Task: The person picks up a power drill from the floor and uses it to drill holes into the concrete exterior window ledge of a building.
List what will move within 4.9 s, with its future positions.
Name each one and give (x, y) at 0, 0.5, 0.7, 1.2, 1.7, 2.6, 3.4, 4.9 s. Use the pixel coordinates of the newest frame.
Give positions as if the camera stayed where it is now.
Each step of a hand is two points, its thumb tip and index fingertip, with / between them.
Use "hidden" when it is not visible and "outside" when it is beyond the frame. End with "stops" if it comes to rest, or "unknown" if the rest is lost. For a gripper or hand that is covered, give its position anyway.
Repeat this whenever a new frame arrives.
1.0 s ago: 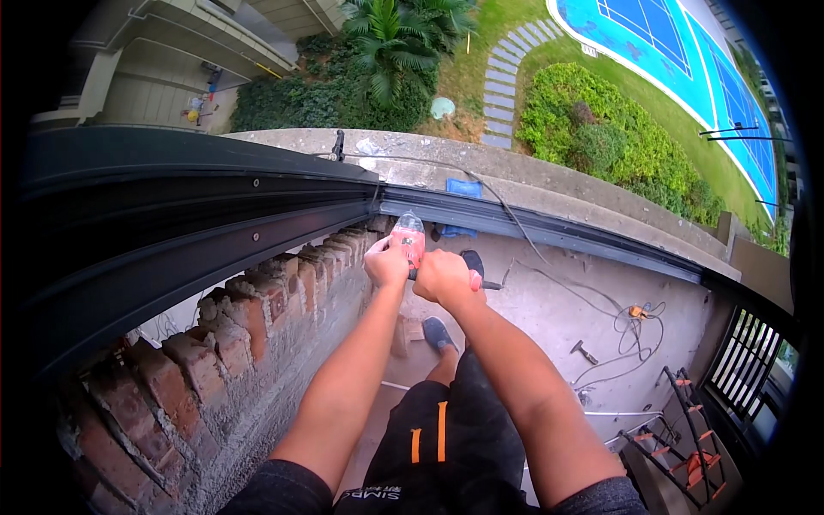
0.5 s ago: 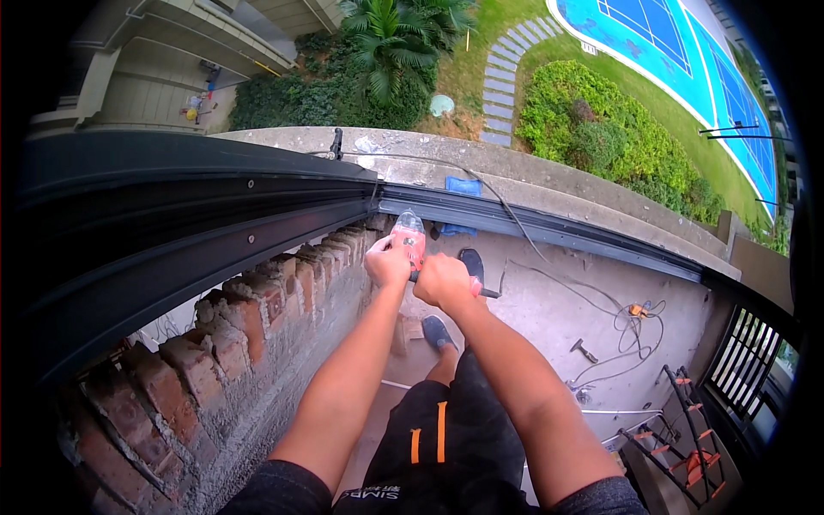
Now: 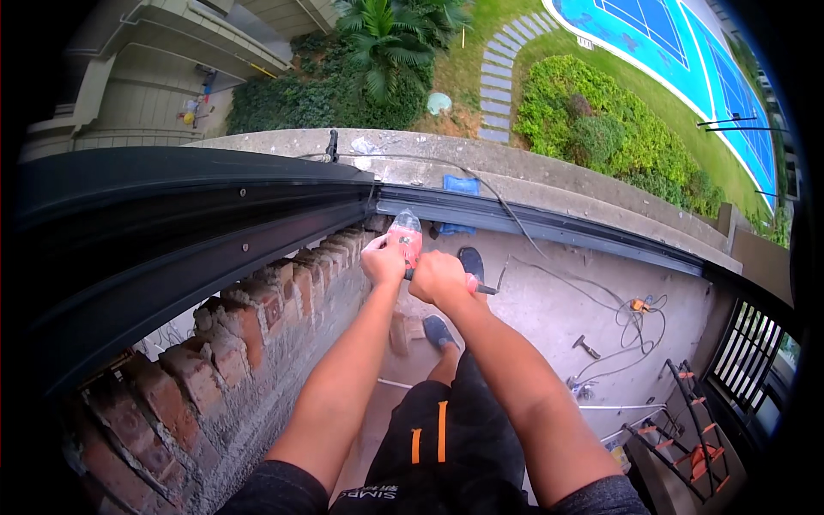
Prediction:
left hand: (391, 235)/(389, 237) (387, 236)/(386, 236) (383, 237)/(383, 238) (381, 236)/(381, 239) (377, 237)/(378, 240) (385, 236)/(388, 241) (405, 257)/(383, 262) (398, 251)/(383, 257)
right hand: (424, 280)/(427, 279) (421, 278)/(424, 276) (419, 276)/(421, 273) (416, 276)/(416, 274) (413, 272)/(413, 268) (413, 270)/(413, 266) (408, 297)/(411, 291) (409, 295)/(411, 290)

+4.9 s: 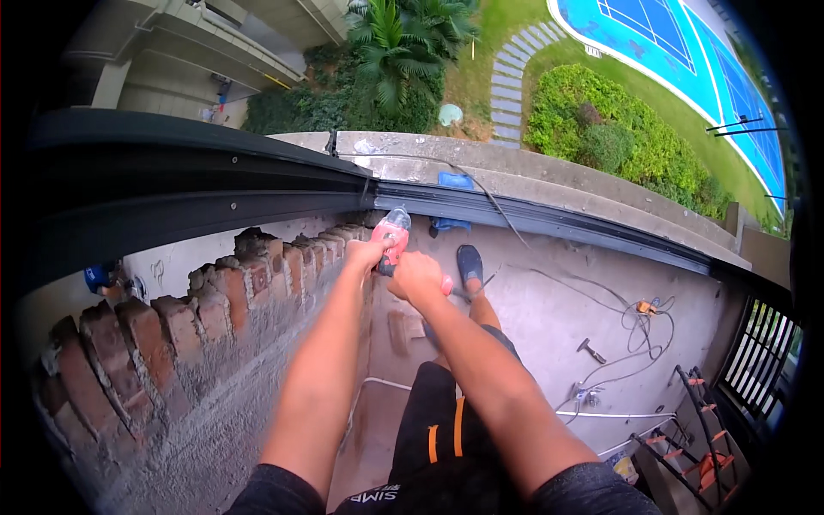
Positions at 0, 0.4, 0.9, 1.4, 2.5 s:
red corded power drill: (391, 242) (385, 286) (414, 344) (468, 310) (561, 371)
left hand: (396, 240)/(382, 247) (383, 295)/(372, 298) (410, 383)/(406, 370) (458, 315)/(451, 330) (556, 382)/(556, 377)
right hand: (403, 280)/(405, 276) (397, 344)/(403, 336) (411, 362)/(409, 369) (480, 327)/(469, 330) (542, 459)/(538, 457)

